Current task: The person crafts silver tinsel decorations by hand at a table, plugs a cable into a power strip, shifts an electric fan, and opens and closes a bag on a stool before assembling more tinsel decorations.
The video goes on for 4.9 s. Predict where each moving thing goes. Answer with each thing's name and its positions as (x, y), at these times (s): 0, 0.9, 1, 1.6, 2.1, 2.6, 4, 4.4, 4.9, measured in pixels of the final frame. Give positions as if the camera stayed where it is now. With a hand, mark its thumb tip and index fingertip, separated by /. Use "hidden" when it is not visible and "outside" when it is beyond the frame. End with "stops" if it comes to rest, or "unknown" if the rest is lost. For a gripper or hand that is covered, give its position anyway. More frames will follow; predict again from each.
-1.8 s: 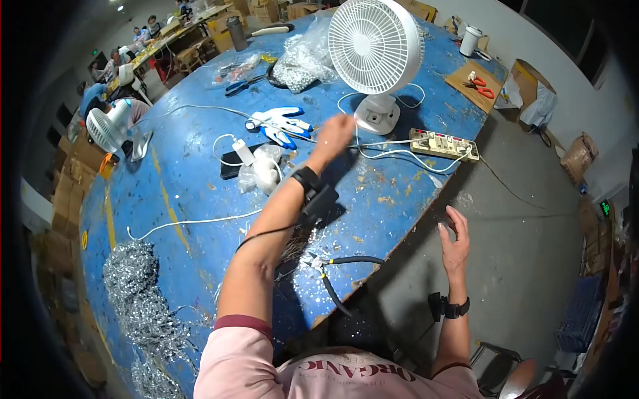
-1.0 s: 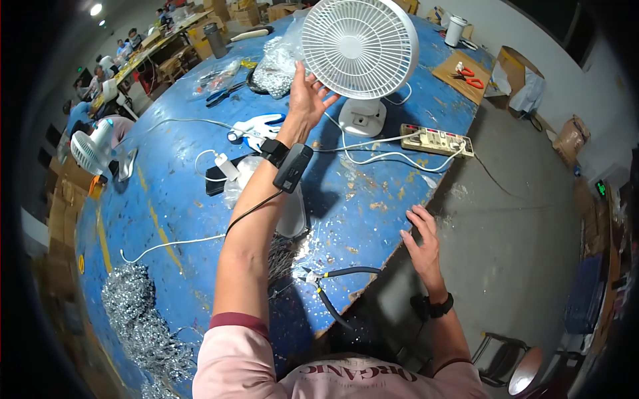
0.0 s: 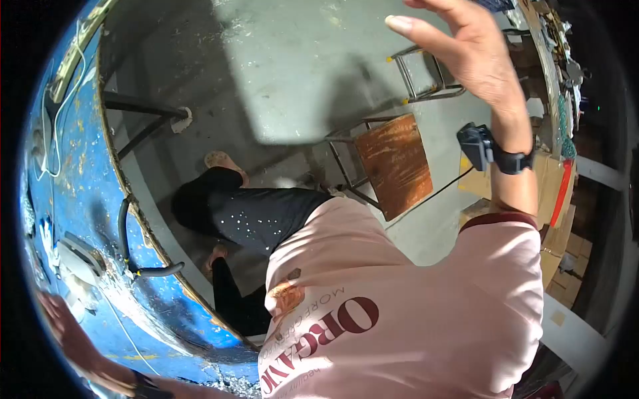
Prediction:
black zippered waist bag: hidden (429, 242) (429, 242) (361, 231) (342, 233) (343, 237) (349, 235) (388, 227) (457, 228)
right hand: (393, 37)/outside (450, 233)/(430, 206) (483, 219)/(474, 200) (357, 233)/(360, 231) (331, 218)/(337, 204) (331, 204)/(335, 200) (350, 226)/(349, 224) (391, 229)/(390, 225) (463, 223)/(461, 218)

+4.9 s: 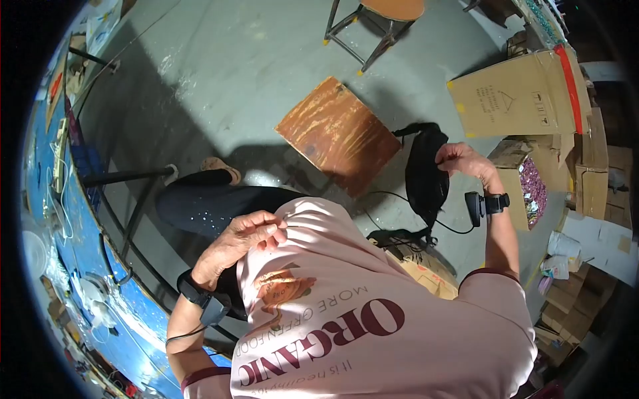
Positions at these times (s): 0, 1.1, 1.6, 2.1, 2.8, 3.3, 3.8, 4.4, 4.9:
black zippered waist bag: (426, 175) (315, 137) (314, 128) (341, 115) (340, 124) (360, 114) stops
left hand: (275, 226)/(284, 227) (291, 149)/(296, 158) (287, 154)/(301, 166) (311, 133)/(323, 143) (323, 137)/(323, 142) (345, 152)/(349, 140) (362, 181)/(371, 173) (356, 176)/(361, 174) (354, 167)/(358, 165)
right hand: (441, 167)/(438, 162) (291, 181)/(289, 179) (292, 196)/(290, 191) (321, 167)/(318, 161) (365, 182)/(375, 153) (370, 186)/(379, 175) (364, 183)/(365, 185) (359, 186)/(368, 180) (363, 186)/(372, 181)

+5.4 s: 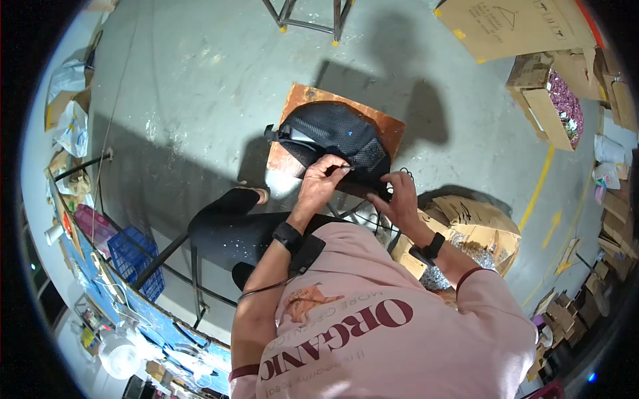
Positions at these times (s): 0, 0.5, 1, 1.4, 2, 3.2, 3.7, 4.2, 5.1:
black zippered waist bag: (334, 142) (322, 137) (326, 147) (320, 161) (320, 161) (320, 161) (320, 161) (295, 234) hidden
square wooden-top stool: (336, 138) (336, 138) (336, 138) (336, 138) (310, 131) (306, 146) (295, 150) (276, 188) hidden
left hand: (346, 170)/(345, 168) (328, 165)/(329, 162) (279, 154)/(276, 153) (243, 178)/(237, 170) (243, 211)/(241, 205) (264, 177)/(270, 186) (231, 237)/(234, 226) (259, 282)/(251, 272) (286, 382)/(280, 386)
right hand: (373, 195)/(383, 181) (355, 177)/(362, 168) (373, 178)/(379, 170) (387, 134)/(392, 130) (336, 104)/(341, 113) (324, 129)/(330, 130) (323, 129)/(331, 129) (283, 217)/(277, 209) (261, 335)/(260, 334)

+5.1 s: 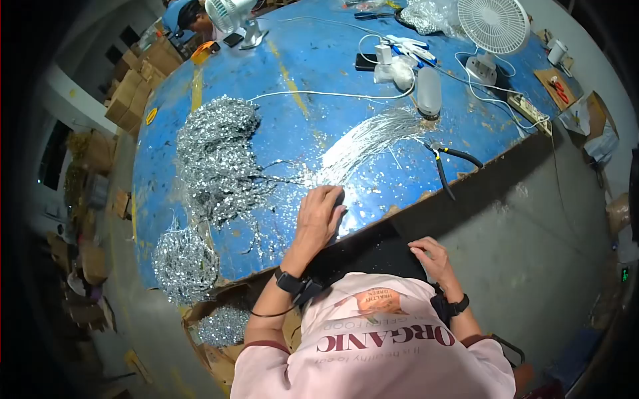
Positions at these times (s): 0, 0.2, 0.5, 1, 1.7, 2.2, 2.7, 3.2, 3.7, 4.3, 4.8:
small silver tinsel bundle: hidden hidden hidden hidden hidden hidden (235, 212) (330, 223) (340, 238) (319, 226) (301, 216)
thin silver tie wire: hidden hidden hidden (347, 222) (341, 242) (339, 237) (354, 213) (342, 218) (342, 215) (356, 203) (355, 208)
left hand: (340, 209)/(339, 192) (348, 217)/(345, 196) (329, 232)/(328, 218) (341, 223)/(338, 222) (338, 247)/(333, 246) (326, 239)/(321, 234) (232, 232)/(227, 225) (328, 232)/(327, 223) (314, 240)/(322, 229) (306, 231)/(308, 225) (276, 201)/(274, 190)
right hand: (416, 250)/(414, 245) (420, 250)/(418, 246) (416, 236)/(414, 230) (380, 229)/(377, 221) (352, 245)/(349, 240) (349, 237)/(350, 233) (354, 214)/(356, 212) (344, 222)/(345, 217) (341, 215)/(341, 212) (360, 203)/(359, 200) (360, 209)/(361, 206)

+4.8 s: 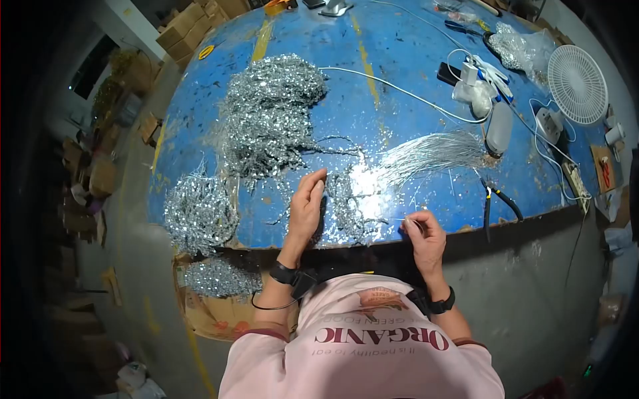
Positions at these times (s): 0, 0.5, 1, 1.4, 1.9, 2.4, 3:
small silver tinsel bundle: (344, 207) (357, 217) (383, 237) (384, 239) (387, 239) stops
left hand: (324, 184)/(325, 172) (366, 189)/(361, 179) (390, 222)/(387, 214) (391, 226)/(389, 217) (392, 223)/(391, 216) (397, 224)/(401, 216) (401, 220)/(400, 219)
right hand: (406, 222)/(408, 220) (419, 216)/(421, 216) (415, 221)/(419, 218) (416, 221)/(422, 218) unknown

